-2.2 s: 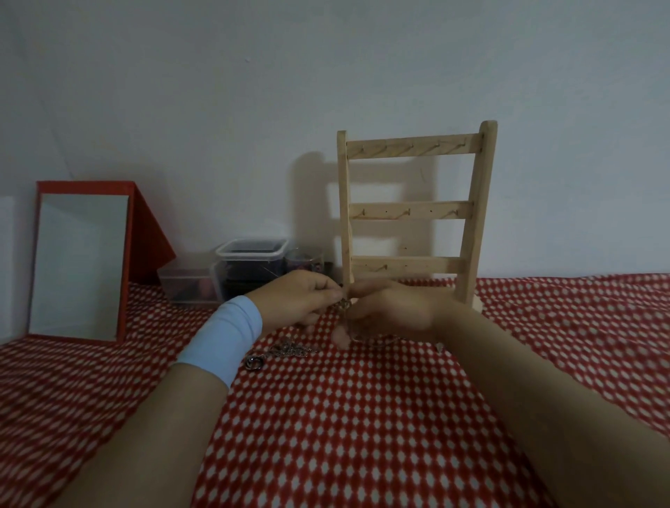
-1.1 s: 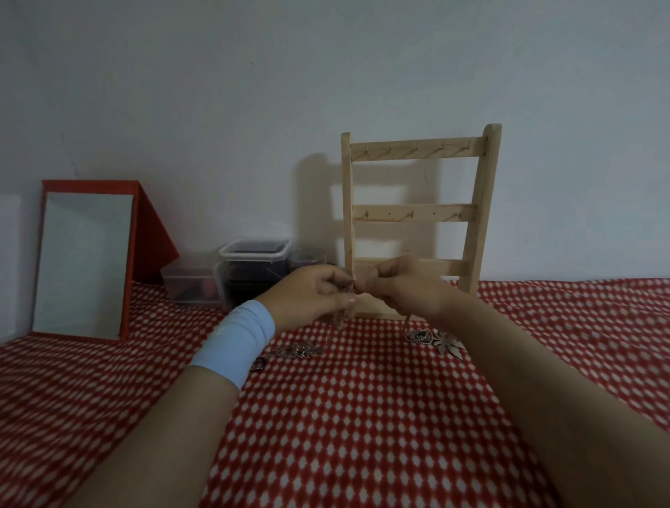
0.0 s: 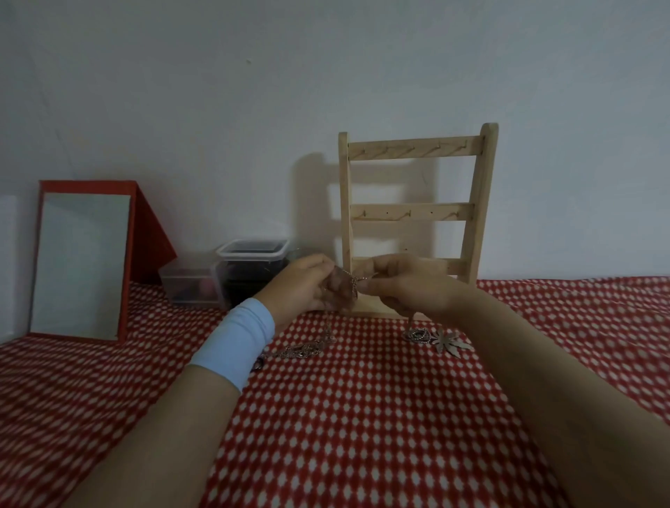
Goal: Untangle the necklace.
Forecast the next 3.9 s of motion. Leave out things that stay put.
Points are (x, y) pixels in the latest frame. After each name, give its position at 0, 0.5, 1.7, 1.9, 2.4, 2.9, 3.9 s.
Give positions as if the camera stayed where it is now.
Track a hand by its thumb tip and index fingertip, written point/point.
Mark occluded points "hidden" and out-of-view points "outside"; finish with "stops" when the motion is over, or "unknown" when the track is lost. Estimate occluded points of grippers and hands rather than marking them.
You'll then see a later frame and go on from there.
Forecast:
left hand: (333, 263)/(341, 279) (333, 286)/(342, 279) (344, 272)/(340, 265) (347, 269)/(345, 275) (343, 281)/(353, 280) (329, 270)/(342, 273) (372, 294)/(375, 298)
right hand: (358, 283)/(356, 289) (363, 276)/(353, 290) (356, 280)/(348, 274) (354, 279)/(349, 271) (357, 290)/(357, 280) (372, 249)/(370, 266) (366, 256)/(369, 286)

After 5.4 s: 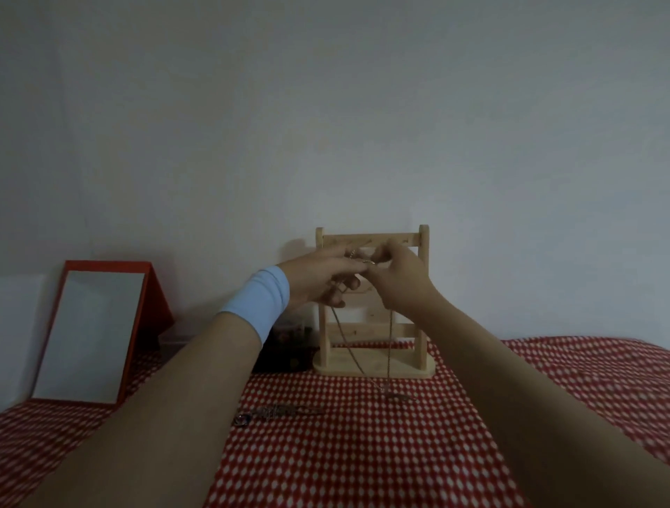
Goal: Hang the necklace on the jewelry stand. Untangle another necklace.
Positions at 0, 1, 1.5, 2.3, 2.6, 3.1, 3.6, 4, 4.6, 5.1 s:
silver necklace with leaf pendant: (388, 351) (372, 293) (380, 278) (368, 297) stops
silver necklace with round pendant: (272, 413) (272, 413) (272, 413) (272, 413) (272, 413) (272, 413) (281, 405) (300, 401) (330, 398) (332, 398)
left hand: (367, 264)/(372, 260) (337, 242)/(340, 246) (349, 234)/(349, 249) (369, 279)/(363, 297) (369, 276)/(368, 298) (346, 307)/(348, 317) (297, 412)/(298, 399) (324, 381)/(323, 393) (339, 405)/(338, 399) (344, 375)/(344, 386)
right hand: (356, 259)/(371, 259) (391, 247)/(388, 256) (401, 229)/(396, 241) (376, 285)/(374, 297) (377, 281)/(376, 310) (362, 305)/(366, 320) (300, 410)/(305, 406) (358, 398)/(370, 387) (352, 394)/(358, 395) (355, 396)/(349, 393)

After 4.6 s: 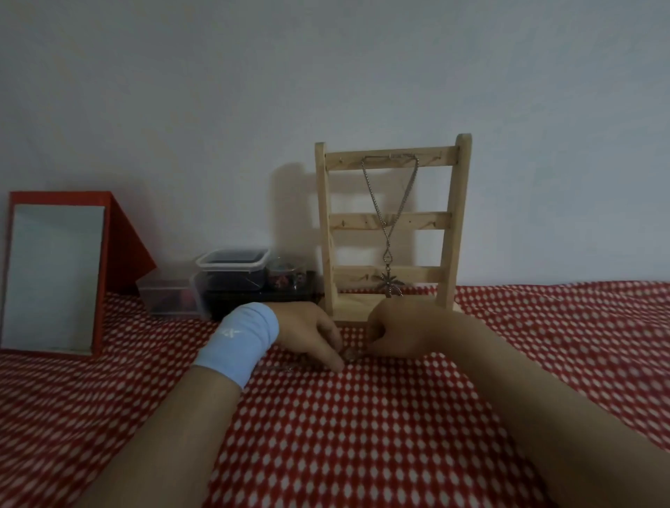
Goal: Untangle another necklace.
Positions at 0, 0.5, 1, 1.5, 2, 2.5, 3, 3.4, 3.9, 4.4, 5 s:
silver necklace with round pendant: (335, 359) (332, 363) (334, 339) (330, 330) (345, 328) (344, 331) (344, 331) (346, 325) (352, 323) (359, 321) (368, 317)
left hand: (346, 363)/(345, 354) (352, 328)/(352, 341) (360, 312)/(361, 307) (354, 292)/(357, 303) (350, 289)/(353, 291) (353, 297)/(357, 294) (356, 282)/(355, 299) (350, 262)/(360, 277) (352, 260)/(356, 277) (344, 244)/(352, 266) (359, 272)/(367, 281)
right hand: (362, 349)/(370, 350) (366, 352)/(358, 347) (360, 311)/(359, 311) (362, 298)/(352, 289) (363, 288)/(358, 289) (358, 292)/(355, 288) (355, 302)/(349, 292) (355, 289)/(352, 297) (354, 283)/(353, 302) (364, 307)/(365, 314) (377, 259)/(373, 275)

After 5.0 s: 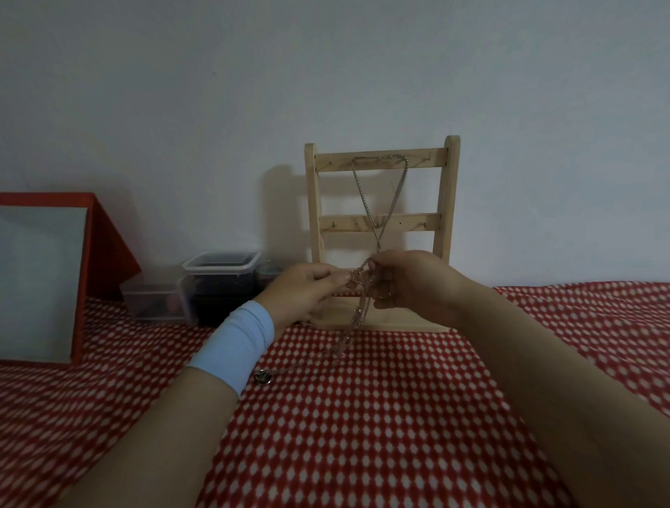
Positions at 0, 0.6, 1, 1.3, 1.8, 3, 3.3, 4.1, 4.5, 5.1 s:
silver necklace with round pendant: (358, 314) (348, 313) (350, 314) (324, 314) (337, 317) (335, 361) (341, 354) (337, 321) (342, 325) (336, 330)
left hand: (349, 273)/(358, 283) (338, 251)/(338, 269) (346, 290)/(341, 286) (310, 284)/(319, 278) (318, 259)/(314, 269) (292, 381)/(279, 359) (349, 354)/(339, 347) (323, 296)/(328, 288) (323, 301)/(320, 322) (320, 277)/(301, 293)
right hand: (368, 260)/(363, 276) (358, 283)/(372, 290) (379, 266)/(377, 272) (394, 260)/(376, 253) (363, 262)/(362, 281) (354, 349)/(357, 349) (345, 315)/(344, 329) (342, 336)/(345, 342) (360, 320)/(347, 326) (341, 327)/(339, 340)

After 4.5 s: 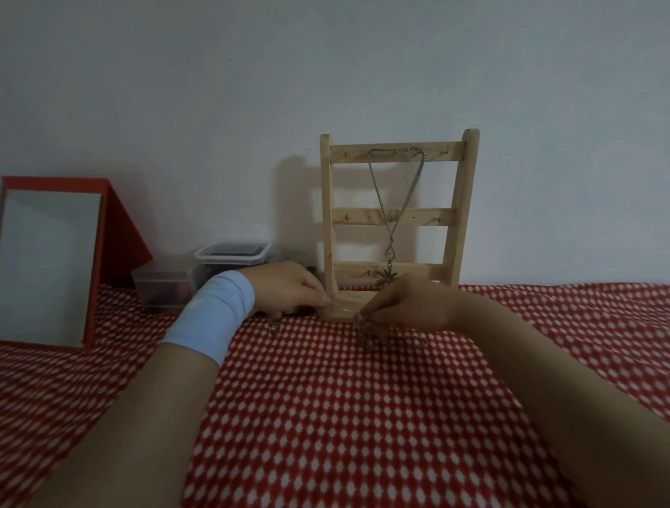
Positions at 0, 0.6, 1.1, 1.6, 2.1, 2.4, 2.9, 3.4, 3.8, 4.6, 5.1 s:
silver necklace with round pendant: (354, 317) (348, 322) (343, 329) (360, 313) (358, 306) (358, 307) (356, 306) (352, 307) (349, 307) (354, 309) (361, 312)
left hand: (335, 293)/(332, 314) (333, 269)/(314, 285) (338, 311)/(336, 317) (351, 277)/(360, 292) (347, 259)/(367, 271) (351, 266)/(363, 270) (354, 287)/(348, 275) (358, 271)/(360, 277) (349, 260)/(349, 288) (354, 270)/(360, 269) (342, 269)/(354, 268)
right hand: (371, 313)/(358, 319) (353, 320)/(351, 332) (346, 287)/(351, 312) (356, 269)/(349, 295) (358, 292)/(364, 277) (357, 267)/(356, 288) (361, 280)/(356, 293) (364, 264)/(354, 267) (361, 263)/(363, 286) (362, 257)/(353, 276) (361, 285)/(365, 302)

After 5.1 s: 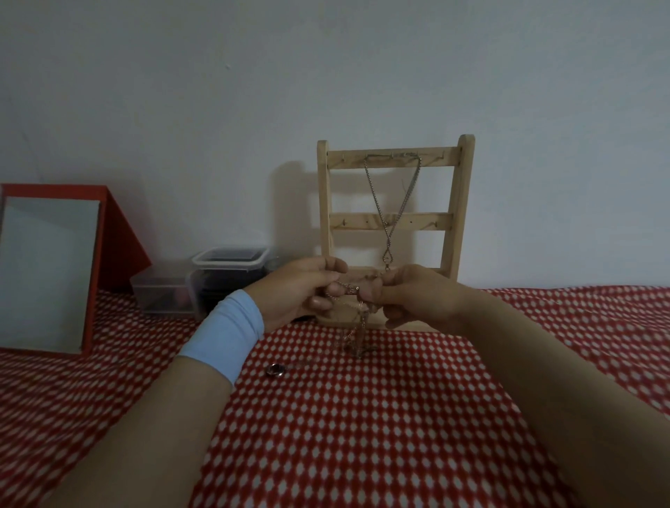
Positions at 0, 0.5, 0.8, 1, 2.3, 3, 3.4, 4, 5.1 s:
silver necklace with round pendant: (359, 317) (355, 317) (348, 314) (332, 297) (366, 316) (356, 315) (364, 307) (378, 306) (346, 350)
left hand: (339, 274)/(352, 273) (359, 290)/(357, 288) (325, 287)/(324, 293) (323, 260)/(326, 268) (348, 284)/(347, 294) (345, 275)/(350, 280) (332, 262)/(339, 276) (347, 286)/(341, 278) (320, 315)/(331, 340)
right hand: (359, 290)/(362, 307) (354, 270)/(358, 291) (361, 260)/(360, 295) (357, 265)/(357, 284) (366, 278)/(355, 289) (364, 276)/(362, 298) (375, 248)/(375, 283) (367, 275)/(382, 267) (364, 342)/(357, 340)

